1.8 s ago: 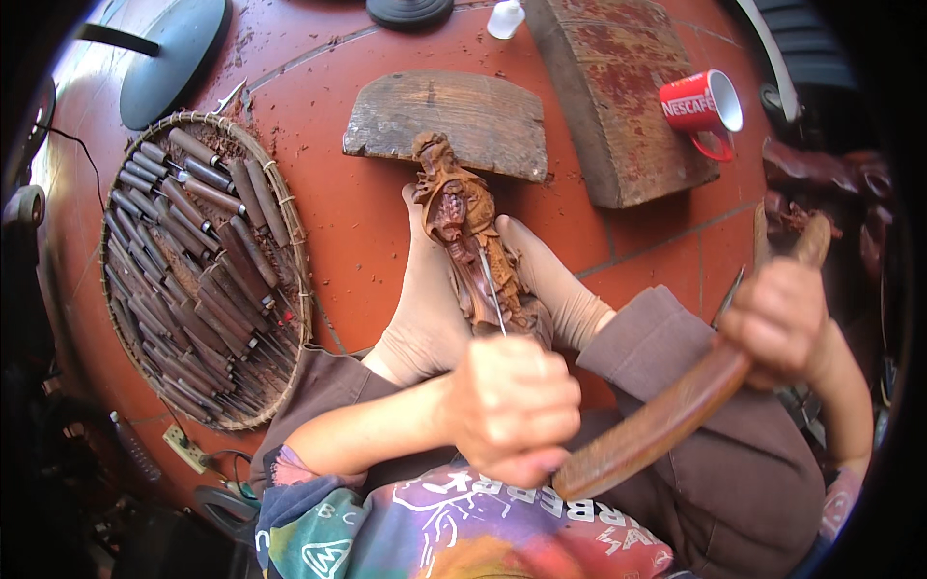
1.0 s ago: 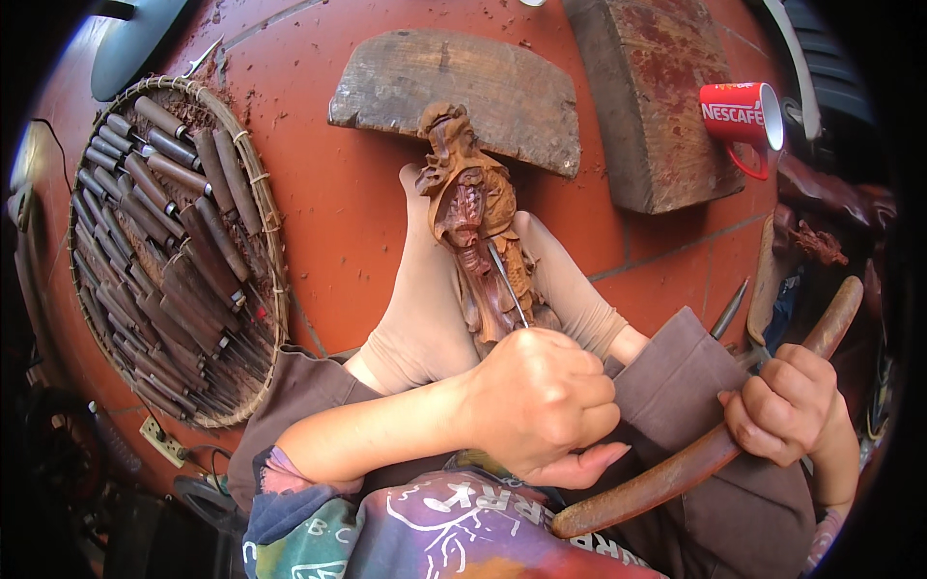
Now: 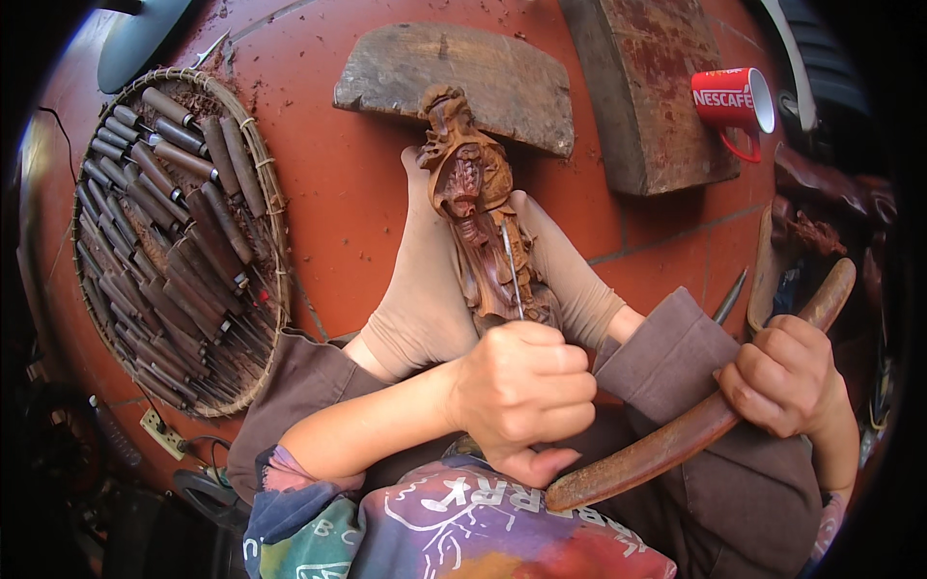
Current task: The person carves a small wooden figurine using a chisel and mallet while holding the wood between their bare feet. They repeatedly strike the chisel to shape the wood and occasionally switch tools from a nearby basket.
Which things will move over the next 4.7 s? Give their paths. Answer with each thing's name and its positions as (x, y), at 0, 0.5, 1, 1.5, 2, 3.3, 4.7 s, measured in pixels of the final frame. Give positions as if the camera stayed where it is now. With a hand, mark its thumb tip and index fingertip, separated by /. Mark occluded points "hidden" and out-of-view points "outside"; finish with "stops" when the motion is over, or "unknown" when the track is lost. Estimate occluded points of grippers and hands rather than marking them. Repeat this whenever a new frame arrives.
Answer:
long curved wooden mallet: (710, 418) (703, 414) (701, 414) (704, 411) (700, 414) (691, 418) (681, 394)
narrow chisel with wooden handle: (521, 316) (493, 302) (503, 300) (519, 296) (509, 285) (538, 396) hidden
left hand: (572, 452)/(546, 414) (509, 433)/(514, 397) (550, 426)/(532, 399) (591, 402)/(570, 387) (584, 392)/(566, 375) (548, 420)/(548, 352) (171, 300)/(171, 299)
right hand: (740, 391)/(737, 373) (736, 389)/(730, 367) (734, 390)/(727, 367) (736, 388)/(733, 363) (733, 385)/(731, 365) (725, 385)/(722, 369) (716, 373)/(708, 347)

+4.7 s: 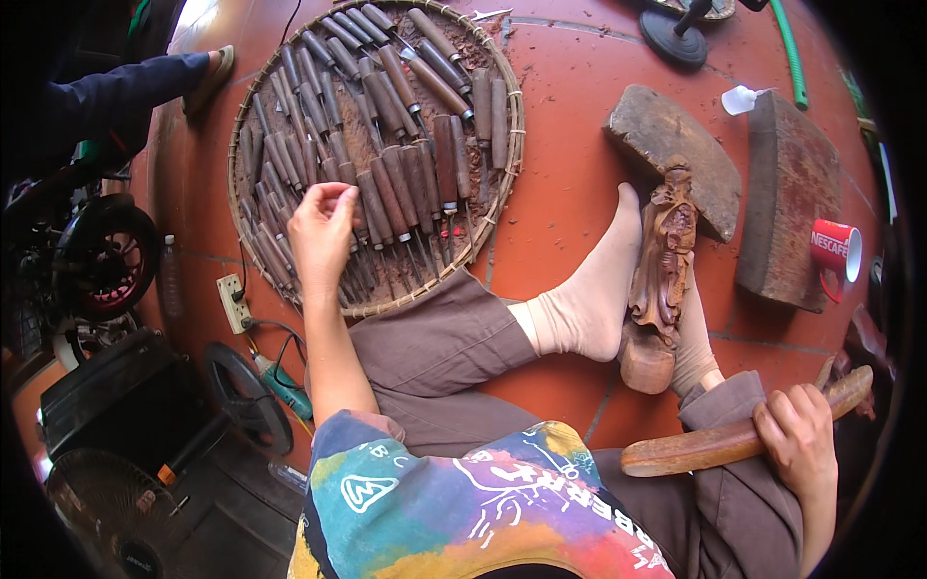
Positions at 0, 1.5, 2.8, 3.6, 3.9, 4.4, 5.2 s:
long curved wooden mallet: (736, 440) (746, 473) (745, 480) (737, 473) (751, 471) (762, 468) (773, 484)
flared chisel with wooden handle: hidden (661, 340) (667, 344) (662, 319) (666, 314) (676, 309) (691, 299)
left hand: (353, 191)/(349, 191) (648, 453)/(656, 419) (671, 473)/(669, 428) (656, 424)/(645, 394) (660, 423)/(650, 389) (678, 403)/(653, 386) (701, 389)/(662, 381)
right hand: (763, 432)/(766, 408) (764, 441)/(774, 436) (767, 432)/(771, 445) (765, 429)/(772, 438) (773, 423)/(785, 430) (782, 424)/(797, 426) (790, 427)/(805, 432)

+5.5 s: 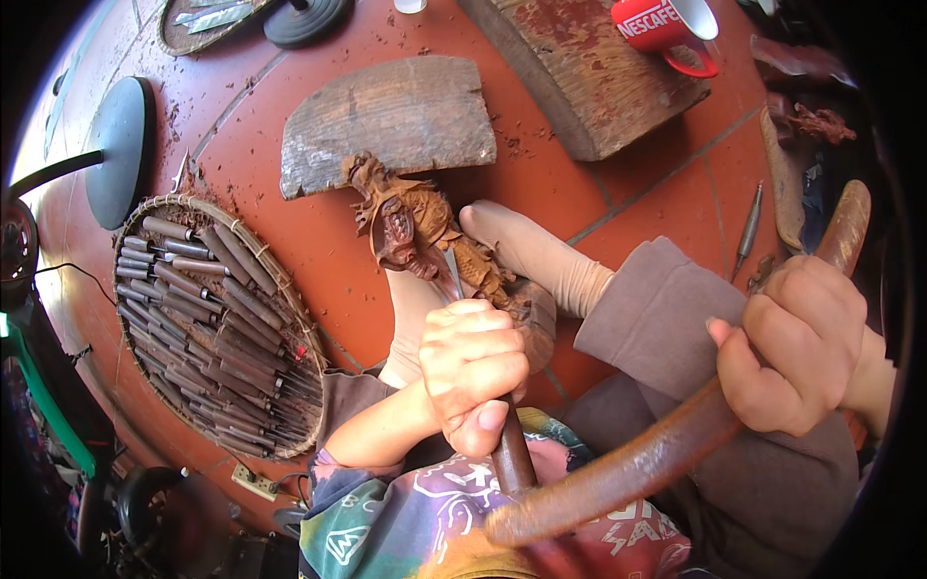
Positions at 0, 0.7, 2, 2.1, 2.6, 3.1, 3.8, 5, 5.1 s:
long curved wooden mallet: (702, 421) (688, 422) (671, 452) (666, 444) (680, 449) (682, 440) (704, 418) (742, 387) (724, 374)
flared chisel with wooden handle: (461, 295) (461, 292) (423, 390) (410, 384) (477, 319) (444, 409) (485, 309) (465, 290) (465, 288)
left hand: (509, 416)/(501, 389) (512, 409)/(500, 385) (416, 371)/(439, 381) (403, 406)/(431, 390) (542, 454)/(522, 401) (465, 441)/(462, 396) (581, 431)/(542, 386) (555, 394)/(538, 365) (555, 390)/(536, 363)
right hand: (732, 329)/(747, 352) (725, 330)/(737, 356) (727, 368)/(737, 361) (723, 370)/(730, 367) (719, 362)/(721, 383) (718, 359)/(721, 377) (729, 333)/(726, 358) (738, 272)/(755, 293) (724, 268)/(751, 289)

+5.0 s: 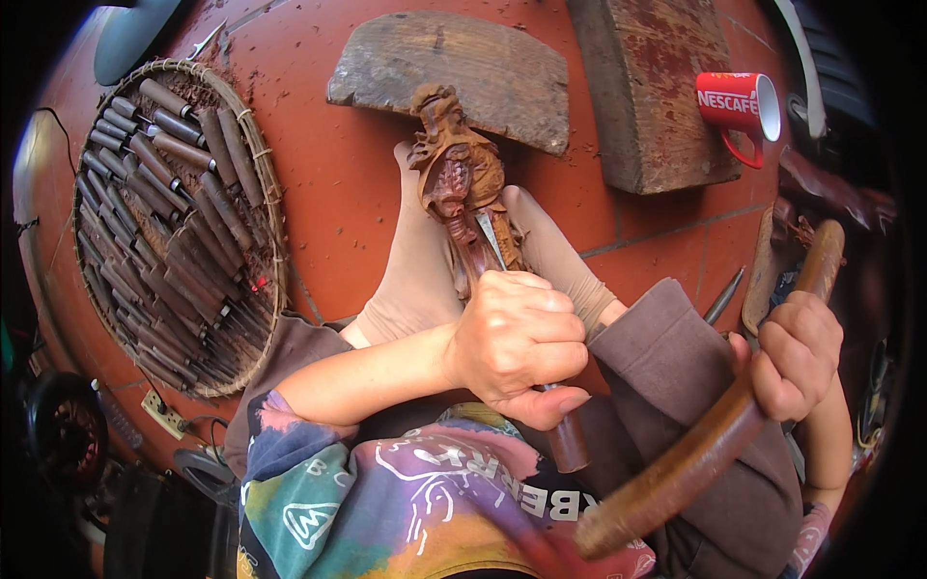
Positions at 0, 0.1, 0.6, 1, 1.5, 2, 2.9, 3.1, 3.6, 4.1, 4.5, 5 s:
long curved wooden mallet: (727, 426) (716, 412) (725, 426) (727, 420) (731, 418) (726, 390) (729, 385) (737, 378) (734, 359) (731, 388) (718, 402) (712, 388)
flared chisel with wooden handle: (504, 268) (504, 266) (501, 258) (498, 279) (517, 264) (517, 260) (523, 254) (528, 240) (517, 232) (527, 288) (502, 265) (468, 353)
left hand: (578, 397)/(549, 365) (578, 393)/(547, 363) (582, 384)/(542, 357) (592, 428)/(551, 376) (618, 377)/(578, 352) (617, 356)/(577, 340) (640, 323)/(602, 321) (651, 289)/(620, 291) (646, 291)/(612, 300) (615, 410)/(578, 379) (584, 377)/(556, 357) (577, 474)/(528, 434)
right hand: (742, 332)/(760, 351) (734, 325)/(759, 346) (747, 318)/(765, 336) (742, 327)/(759, 341) (735, 325)/(758, 330) (742, 309)/(757, 304) (733, 305)/(758, 312) (737, 290)/(763, 298) (741, 276)/(771, 286) (724, 319)/(749, 323) (717, 336)/(741, 340) (715, 334)/(729, 338)

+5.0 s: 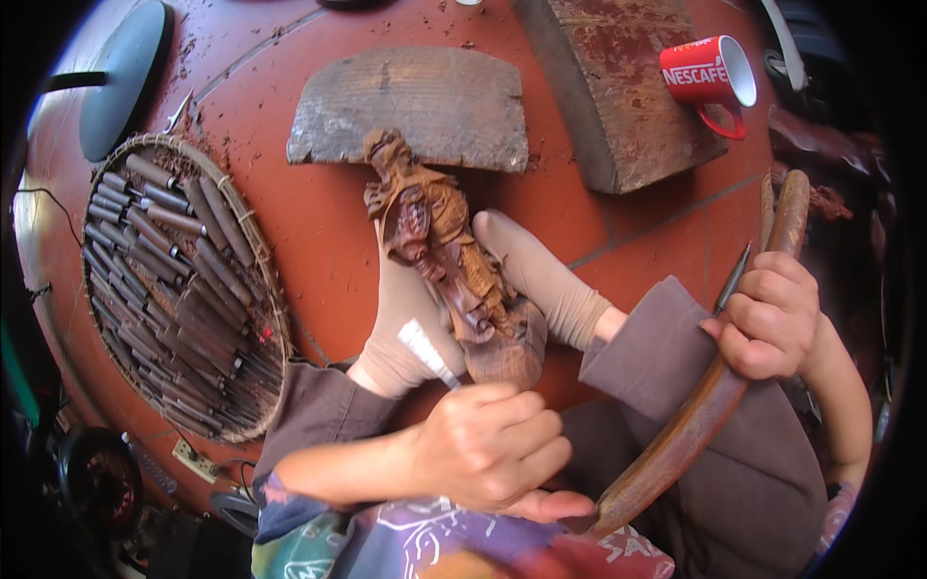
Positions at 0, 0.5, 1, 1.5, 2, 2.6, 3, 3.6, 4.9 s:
long curved wooden mallet: (717, 391) (680, 285) (622, 245) (628, 269) (638, 315) (638, 315) (638, 315) (626, 320) (678, 442)
flared chisel with wooden handle: (456, 385) (197, 355) hidden hidden hidden hidden hidden hidden hidden
carved wooden figurine: (448, 253) (448, 253) (448, 253) (442, 211) (441, 257) (473, 299) (484, 302) (483, 314) (475, 325)
rounded grey wooden block: (410, 103) (410, 103) (410, 103) (410, 103) (400, 104) (411, 155) stops
left hand: (576, 493)/(522, 458) (186, 339)/(188, 352) (222, 330)/(204, 336) (487, 246)/(401, 216) (498, 296)/(407, 253) (501, 338)/(446, 314) (506, 355)/(462, 344) (502, 371)/(463, 348) unknown
right hand: (717, 331)/(730, 336) (686, 320)/(691, 282) (616, 240)/(622, 212) (628, 218)/(636, 166) (478, 161)/(405, 93) (629, 279)/(627, 211) (524, 307)/(496, 276) (516, 278)/(470, 298) (698, 433)/(699, 427)

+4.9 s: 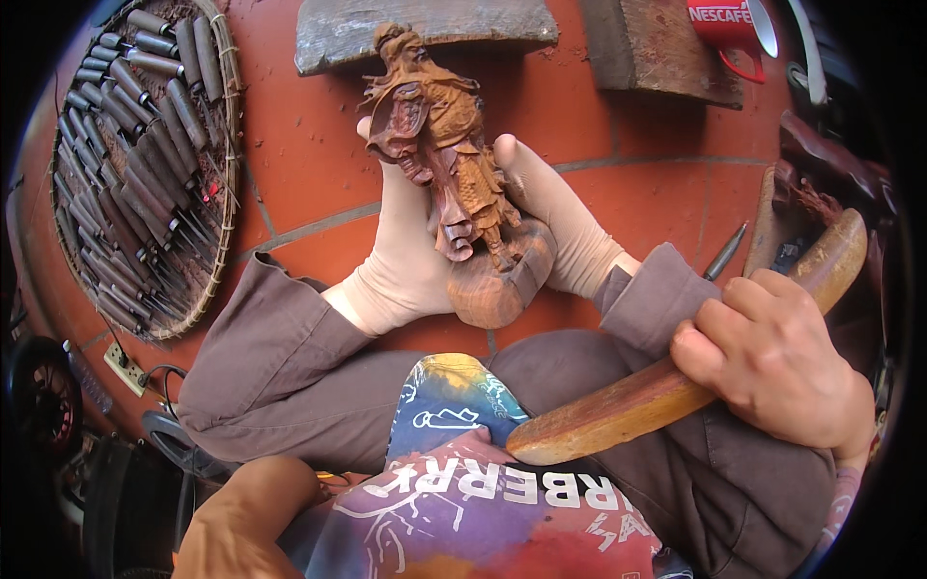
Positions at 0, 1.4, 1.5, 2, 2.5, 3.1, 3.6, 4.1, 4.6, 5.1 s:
long curved wooden mallet: (675, 386) (660, 352) (643, 336) (659, 336) (658, 325) (651, 328) (643, 347) (637, 363) (671, 163) (639, 124)
straight chisel with dark wooden handle: hidden hidden hidden hidden hidden hidden hidden (172, 300) (224, 273) (322, 164)
right hand: (711, 365)/(717, 352) (524, 145)/(476, 177) (515, 135)/(461, 169) (520, 130)/(461, 157) (523, 132)/(466, 155) (510, 139)/(454, 156) (510, 145)/(446, 152) (676, 345)/(680, 337) (755, 206)/(753, 170) (761, 175)/(765, 129)

